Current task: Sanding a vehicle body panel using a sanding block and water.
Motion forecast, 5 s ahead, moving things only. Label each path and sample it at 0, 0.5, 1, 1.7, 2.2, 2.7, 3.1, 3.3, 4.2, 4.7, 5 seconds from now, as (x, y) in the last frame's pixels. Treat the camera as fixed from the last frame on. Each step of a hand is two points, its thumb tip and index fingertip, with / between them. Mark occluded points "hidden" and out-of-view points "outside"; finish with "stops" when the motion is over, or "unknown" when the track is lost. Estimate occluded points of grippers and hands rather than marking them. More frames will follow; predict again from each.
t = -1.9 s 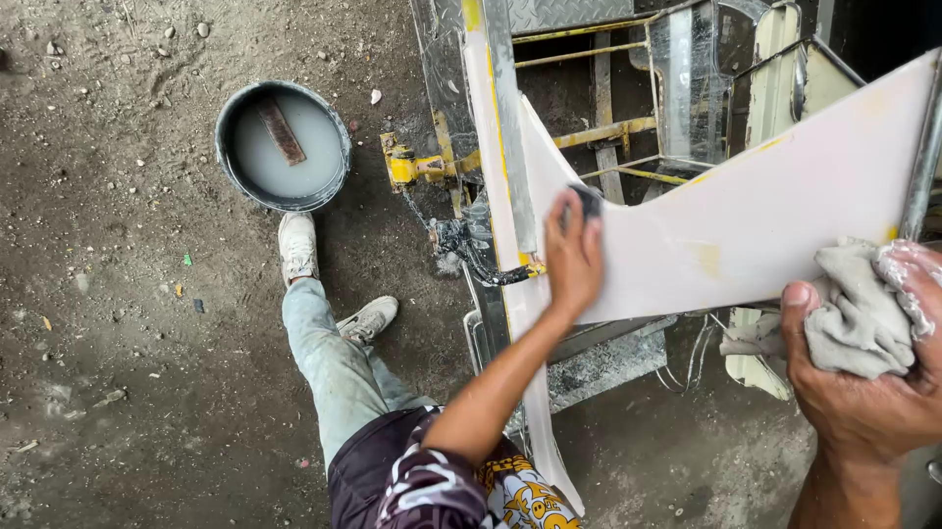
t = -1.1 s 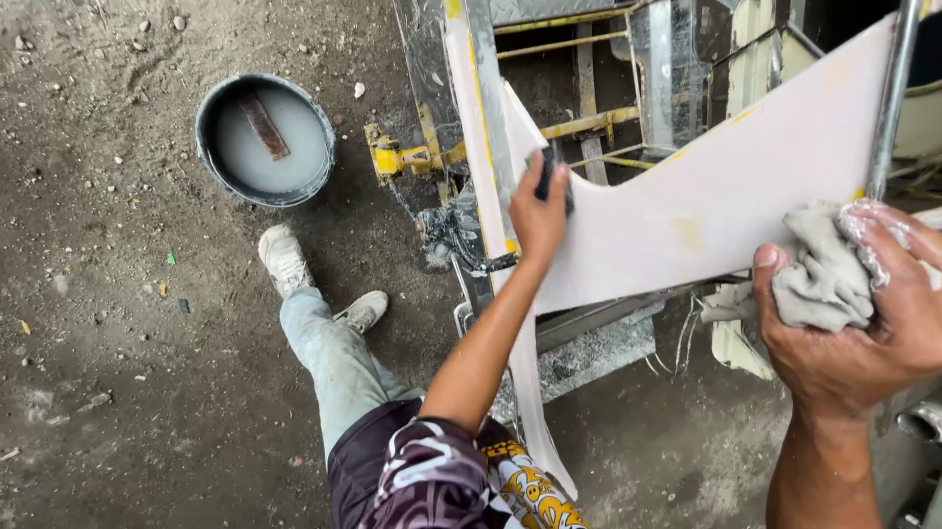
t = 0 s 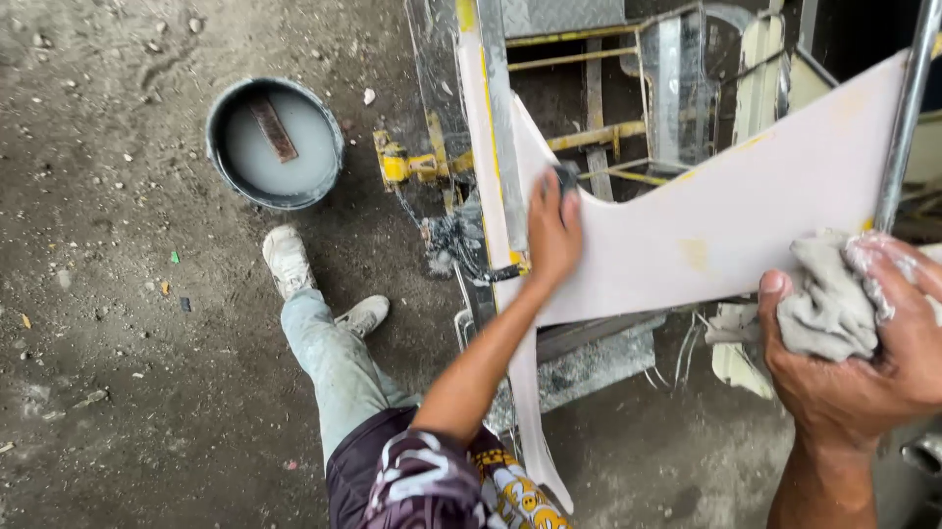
dark sanding block with sandpaper: (562, 182) (552, 172) (619, 248) (557, 192) (620, 260) (571, 221) (559, 195) (609, 246) (590, 246) (571, 201) (588, 237)
crumpled grey rag: (829, 298) (827, 302) (831, 293) (824, 297) (821, 294) (816, 305) (814, 294) (819, 289) (830, 293) (852, 306) (849, 304)
left hand: (572, 197)/(552, 171) (565, 183)/(544, 160) (638, 266)/(607, 226) (580, 199)/(555, 176) (633, 278)/(609, 240) (587, 234)/(566, 201) (582, 214)/(562, 183) (613, 253)/(592, 215) (605, 260)/(584, 224) (584, 205)/(558, 181) (602, 234)/(574, 205)
right hand: (779, 286)/(852, 268) (779, 288)/(847, 267) (785, 287)/(852, 264) (781, 279)/(849, 256) (781, 280)/(848, 262) (775, 289)/(842, 265) (779, 280)/(840, 263) (781, 276)/(842, 260) (785, 262)/(834, 238) (785, 291)/(846, 262) (787, 300)/(862, 272)

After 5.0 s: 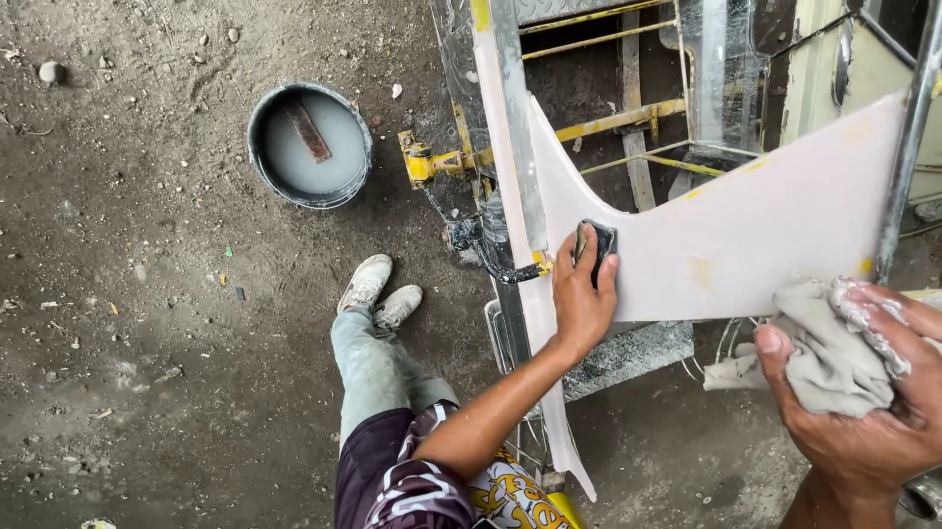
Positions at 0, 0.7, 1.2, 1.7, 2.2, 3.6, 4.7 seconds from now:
dark sanding block with sandpaper: (595, 250) (586, 228) (634, 281) (590, 236) (552, 193) (627, 286) (571, 204)
left hand: (608, 247)/(583, 217) (598, 238)/(569, 208) (639, 294)/(612, 251) (599, 250)/(577, 215) (567, 196)/(541, 177) (639, 283)/(600, 251) (579, 197)/(555, 189)
right hand: (771, 339)/(846, 319) (772, 330)/(836, 311) (772, 339)/(844, 306) (773, 338)/(842, 315) (768, 339)/(839, 309) (774, 329)/(844, 301) (789, 326)/(873, 298)

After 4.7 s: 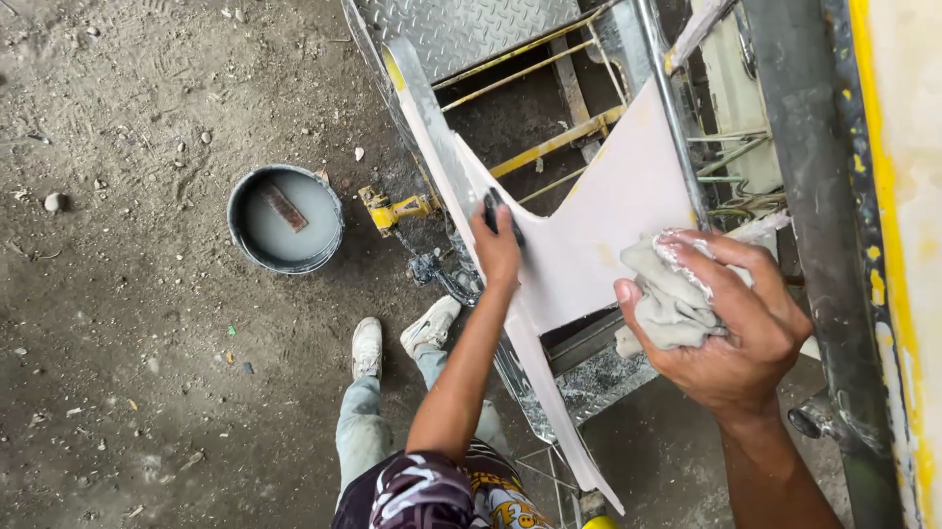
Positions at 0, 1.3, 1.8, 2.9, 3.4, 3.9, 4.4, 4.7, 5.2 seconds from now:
dark sanding block with sandpaper: (500, 215) (554, 267) (542, 263) (508, 213) (554, 262) (534, 258) (496, 220) (530, 270) (500, 252)
left hand: (502, 207)/(486, 204) (564, 271)/(531, 247) (551, 272)/(526, 243) (520, 221)/(492, 196) (568, 284)/(537, 248) (543, 276)/(517, 246) (507, 228)/(482, 209) (541, 285)/(514, 260) (510, 256)/(489, 235)
right hand: (629, 280)/(673, 240) (624, 280)/(669, 246) (621, 286)/(660, 253) (631, 287)/(663, 251) (626, 280)/(659, 245) (626, 286)/(657, 254) (629, 284)/(660, 250) (622, 288)/(651, 256) (630, 299)/(653, 268)

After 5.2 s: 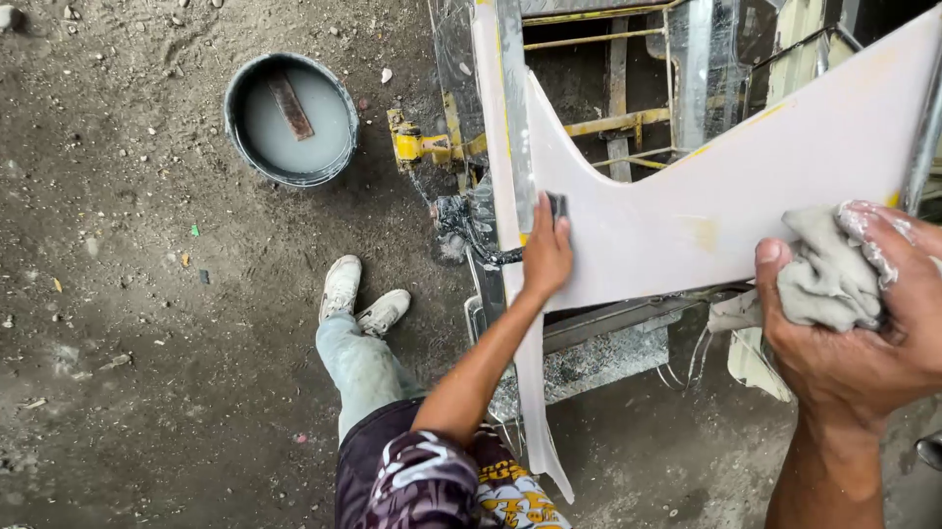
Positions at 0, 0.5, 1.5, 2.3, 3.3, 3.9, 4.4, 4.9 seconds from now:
dark sanding block with sandpaper: (553, 210) (551, 191) (606, 283) (600, 266) (546, 162) (595, 271) (584, 248) (565, 197)
crumpled grey rag: (830, 272) (858, 263) (754, 217) (749, 215) (754, 212) (747, 208) (737, 211) (740, 213)
left hand: (566, 217)/(544, 190) (563, 206)/(540, 179) (615, 294)/(593, 252) (607, 285)/(588, 246) (558, 179)/(539, 147) (607, 296)/(586, 253) (590, 262)/(570, 225) (572, 210)/(551, 177)
right hand: (784, 274)/(843, 241) (799, 264)/(809, 242) (738, 219)/(775, 196) (741, 214)/(772, 191) (747, 224)/(769, 202) (744, 219)/(765, 196) (737, 206)/(769, 186) (705, 187)/(747, 165)

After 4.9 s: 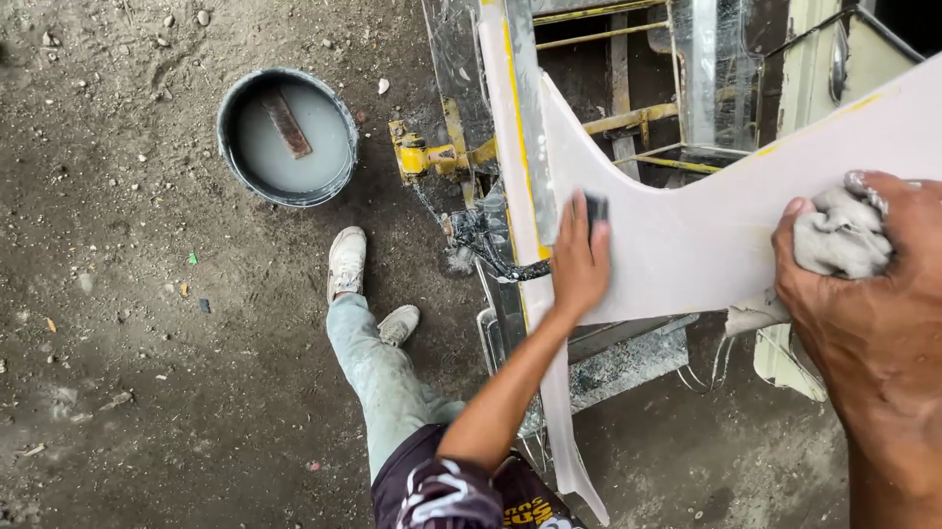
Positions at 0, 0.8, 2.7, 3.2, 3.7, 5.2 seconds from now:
dark sanding block with sandpaper: (593, 213) (619, 226) (632, 261) (611, 243) (569, 201) (591, 204)
left hand: (603, 226)/(577, 192) (628, 249)/(600, 210) (645, 284)/(614, 244) (619, 261)/(595, 226) (586, 213)/(558, 182) (601, 214)/(576, 186)

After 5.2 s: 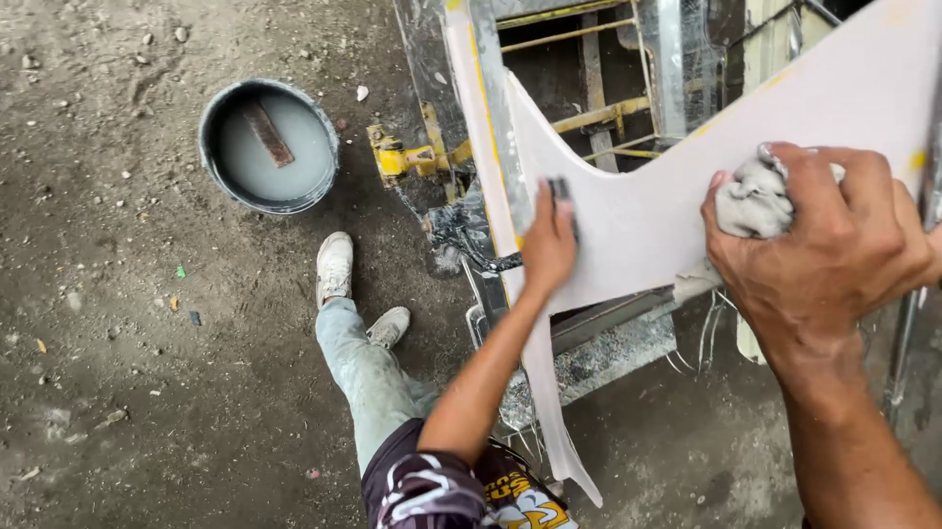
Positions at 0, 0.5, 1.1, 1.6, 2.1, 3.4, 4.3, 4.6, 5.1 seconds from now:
dark sanding block with sandpaper: (558, 198) (550, 184) (578, 237) (547, 202) (491, 245) (264, 244) (261, 193) (280, 171) hidden
crumpled grey rag: (754, 201) (755, 195) (757, 194) (748, 201) (784, 181) (240, 295) (245, 140) (262, 138) hidden
left hand: (567, 207)/(544, 182) (560, 191)/(533, 167) (587, 252)/(561, 220) (560, 212)/(534, 186) (490, 247)/(483, 235) (257, 238)/(296, 204) (237, 140)/(282, 144) (256, 145)/(282, 154) (292, 144)/(315, 148)
right hand: (753, 193)/(784, 177) (761, 192)/(782, 185) (756, 190)/(783, 163) (758, 194)/(782, 178) (790, 138)/(830, 131) (219, 265)/(269, 278) (269, 195)/(270, 197) (277, 157)/(272, 186) (254, 140)/(256, 158)

